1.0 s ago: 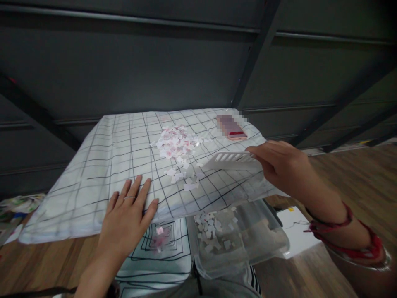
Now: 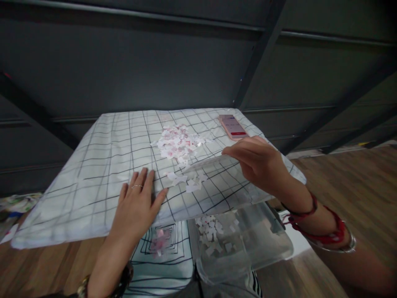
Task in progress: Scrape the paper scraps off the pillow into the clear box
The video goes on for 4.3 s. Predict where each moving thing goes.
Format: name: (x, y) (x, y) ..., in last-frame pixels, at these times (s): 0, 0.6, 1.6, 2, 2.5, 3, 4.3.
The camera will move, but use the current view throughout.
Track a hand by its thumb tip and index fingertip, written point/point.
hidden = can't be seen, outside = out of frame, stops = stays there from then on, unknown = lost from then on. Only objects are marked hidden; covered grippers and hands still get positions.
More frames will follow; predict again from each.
translucent slotted plastic scraper: (210, 166) (208, 174) (207, 172) (216, 179) (210, 169) (207, 174) (213, 173)
right hand: (238, 155)/(219, 157) (243, 157)/(225, 164) (238, 156)/(222, 163) (250, 161)/(233, 168) (243, 157)/(225, 161) (242, 161)/(226, 166) (245, 160)/(228, 164)

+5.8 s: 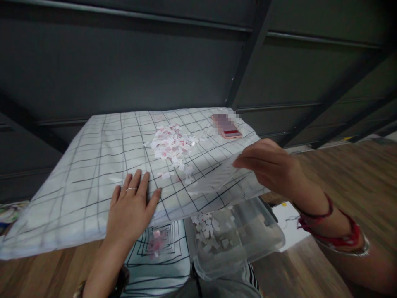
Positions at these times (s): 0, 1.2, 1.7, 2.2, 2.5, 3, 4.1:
translucent slotted plastic scraper: (217, 178) (195, 152) (194, 151) (200, 160) (208, 169) (234, 187) (241, 186)
left hand: (156, 190)/(146, 175) (156, 191)/(146, 175) (155, 191)/(146, 176) (156, 189)/(145, 174) (165, 186)/(152, 168) (176, 193)/(158, 171) (159, 186)/(138, 166)
right hand: (247, 159)/(231, 166) (223, 140)/(206, 144) (221, 140)/(206, 145) (238, 148)/(219, 153) (248, 153)/(230, 158) (262, 171)/(247, 179) (274, 168)/(259, 170)

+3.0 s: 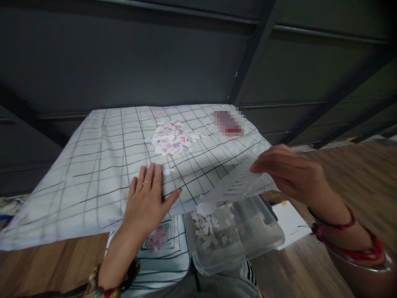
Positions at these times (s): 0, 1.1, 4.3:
translucent slotted plastic scraper: (236, 184) (242, 184) (200, 182)
left hand: (176, 189)/(158, 167) (159, 182)/(138, 162) (150, 184)/(137, 171)
right hand: (265, 169)/(249, 176) (278, 166)/(262, 168) (239, 170)/(222, 178)

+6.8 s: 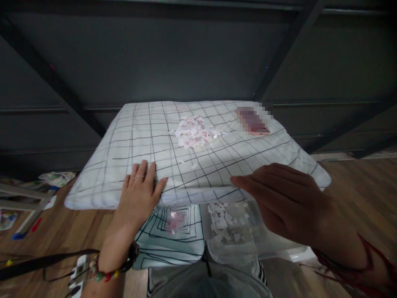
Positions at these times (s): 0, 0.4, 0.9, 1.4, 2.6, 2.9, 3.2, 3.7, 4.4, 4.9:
translucent slotted plastic scraper: (208, 187) (205, 157) (225, 162) (270, 187) (248, 168) (254, 156) (260, 144) (267, 128) (203, 124) (203, 136)
left hand: (163, 179)/(153, 165) (170, 174)/(162, 161) (170, 174)/(162, 161) (205, 177)/(194, 161) (197, 174)/(183, 158) (198, 175)/(184, 160) (198, 178)/(187, 161) (217, 165)/(203, 148) (187, 161)/(172, 147) (186, 163)/(170, 149)
right hand: (256, 187)/(232, 186) (241, 152)/(223, 154) (250, 142)/(236, 151) (316, 172)/(294, 177) (284, 158)/(268, 157) unknown

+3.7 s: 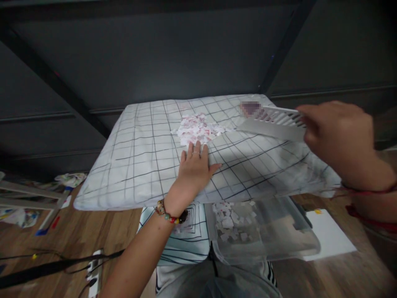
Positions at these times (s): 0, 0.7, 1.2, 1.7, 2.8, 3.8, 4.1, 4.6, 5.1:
translucent slotted plastic scraper: (274, 123) (204, 121) (205, 133) (231, 147) (238, 162) (217, 203) (231, 179) (233, 162) (237, 181)
left hand: (220, 164)/(205, 146) (189, 161)/(173, 146) (188, 162)/(172, 148) (187, 165)/(174, 150) (180, 168)/(170, 155) (166, 178)/(158, 163) (170, 174)/(161, 161) (189, 170)/(177, 156) (188, 170)/(177, 156)
right hand: (304, 119)/(293, 113) (225, 113)/(212, 115) (232, 124)/(215, 127) (268, 137)/(246, 140) (292, 160)/(263, 163) (277, 205)/(239, 211) (284, 181)/(255, 178) (277, 157)/(256, 158) (301, 182)/(268, 183)

